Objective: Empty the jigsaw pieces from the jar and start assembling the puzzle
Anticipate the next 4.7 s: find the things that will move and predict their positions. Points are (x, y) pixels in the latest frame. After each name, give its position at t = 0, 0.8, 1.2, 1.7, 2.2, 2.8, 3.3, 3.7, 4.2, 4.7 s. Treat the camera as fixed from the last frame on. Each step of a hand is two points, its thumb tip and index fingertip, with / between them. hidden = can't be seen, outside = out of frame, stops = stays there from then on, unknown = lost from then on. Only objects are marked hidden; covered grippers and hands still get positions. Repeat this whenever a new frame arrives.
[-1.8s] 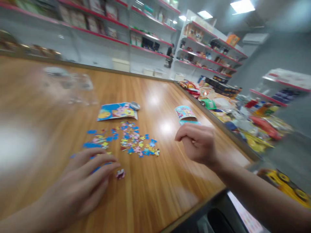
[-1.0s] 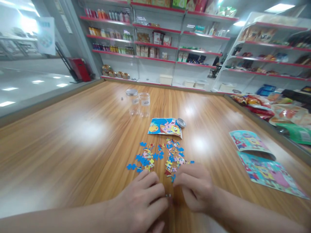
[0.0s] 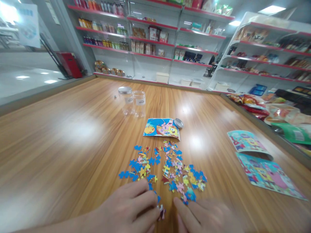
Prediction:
maroon and white jigsaw piece: (161, 212) (159, 198) (159, 200) (161, 197) stops
left hand: (155, 215)/(160, 219) (144, 190)/(159, 193) (152, 192)/(161, 197) (152, 199)/(169, 202) (147, 192)/(166, 194) (149, 192)/(168, 192) (156, 213)/(175, 188) (152, 190)/(169, 176) (151, 195)/(168, 191) (158, 205)/(164, 193)

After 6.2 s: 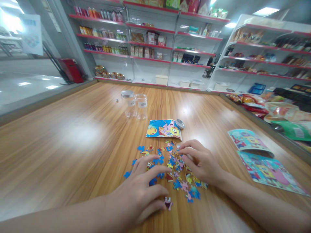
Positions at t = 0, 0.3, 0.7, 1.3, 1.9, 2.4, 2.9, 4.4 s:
maroon and white jigsaw piece: (168, 203) (169, 204) (169, 203) (170, 215) (161, 138) (160, 141) (161, 146) (161, 145)
pile of loose jigsaw pieces: (173, 170) (173, 170) (173, 170) (173, 170) (163, 173) (159, 178) (156, 189) (171, 200)
left hand: (165, 201)/(167, 197) (163, 197)/(172, 197) (165, 204)/(170, 199) (166, 211)/(168, 219) (160, 138)/(158, 139) (159, 140)/(158, 140) (161, 141)/(161, 143) (155, 188)/(167, 161)
right hand: (185, 157)/(178, 154) (185, 157)/(178, 154) (185, 157)/(179, 154) (179, 168)/(172, 147) (168, 175)/(161, 150) (167, 189)/(157, 160) (167, 208)/(151, 174) (181, 172)/(183, 169)

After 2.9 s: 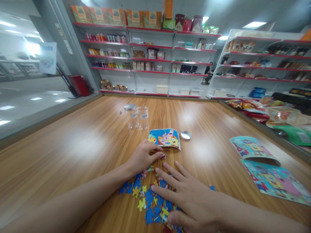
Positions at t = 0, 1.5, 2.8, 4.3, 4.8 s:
maroon and white jigsaw piece: (163, 157) (163, 156) (169, 167) (167, 169) (168, 170)
light blue patterned jigsaw piece: hidden (174, 177) (174, 177) (173, 176) (173, 169)
pile of loose jigsaw pieces: (158, 202) (174, 215) stops
left hand: (162, 151)/(163, 153) (158, 201)/(169, 172) (158, 198)/(170, 176) stops
right hand: (170, 223)/(154, 187) (184, 183)/(185, 180) (179, 178)/(178, 176) (177, 179)/(177, 175) (176, 171)/(175, 167)

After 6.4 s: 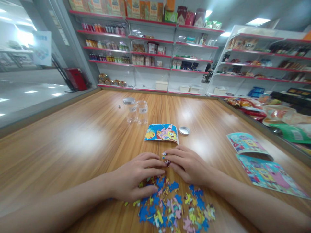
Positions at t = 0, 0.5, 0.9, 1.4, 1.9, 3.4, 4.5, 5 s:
light blue patterned jigsaw piece: (164, 155) (171, 159) (173, 160) (172, 160) stops
left hand: (156, 192)/(168, 176) (156, 191)/(169, 176) (156, 192)/(169, 176) (155, 195)/(171, 178) (155, 198)/(171, 178) (156, 197)/(171, 179) (153, 170)/(153, 172) (151, 168)/(156, 169)
right hand: (173, 165)/(166, 162) (175, 161)/(168, 157) (175, 162)/(173, 161) (174, 161)/(176, 160) (171, 160)/(170, 160) (174, 160)/(170, 162) (175, 164)/(172, 167) (174, 168)/(169, 170)

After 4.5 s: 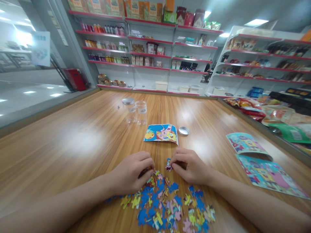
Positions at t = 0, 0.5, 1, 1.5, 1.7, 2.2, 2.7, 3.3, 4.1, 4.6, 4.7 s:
maroon and white jigsaw piece: (169, 168) (168, 167) (166, 165) (164, 163) (164, 162) stops
light blue patterned jigsaw piece: (169, 161) (169, 161) (166, 159) (165, 158) (164, 156) (160, 156) stops
left hand: (152, 171)/(152, 172) (151, 169)/(155, 170) (151, 176)/(160, 174) (147, 166)/(151, 170) (147, 164)/(152, 167) (142, 157)/(149, 164) (144, 163)/(155, 169) (149, 170)/(162, 167) (152, 169)/(162, 166) (153, 180)/(159, 175) (153, 179)/(159, 174)
right hand: (174, 165)/(171, 168) (174, 169)/(169, 171) (173, 168)/(165, 168) (177, 167)/(166, 169) (176, 166)/(166, 168) (176, 166)/(165, 168) (175, 168)/(163, 168) (176, 167)/(166, 170) (174, 172)/(161, 169) (171, 180)/(157, 176) (171, 181)/(157, 176)

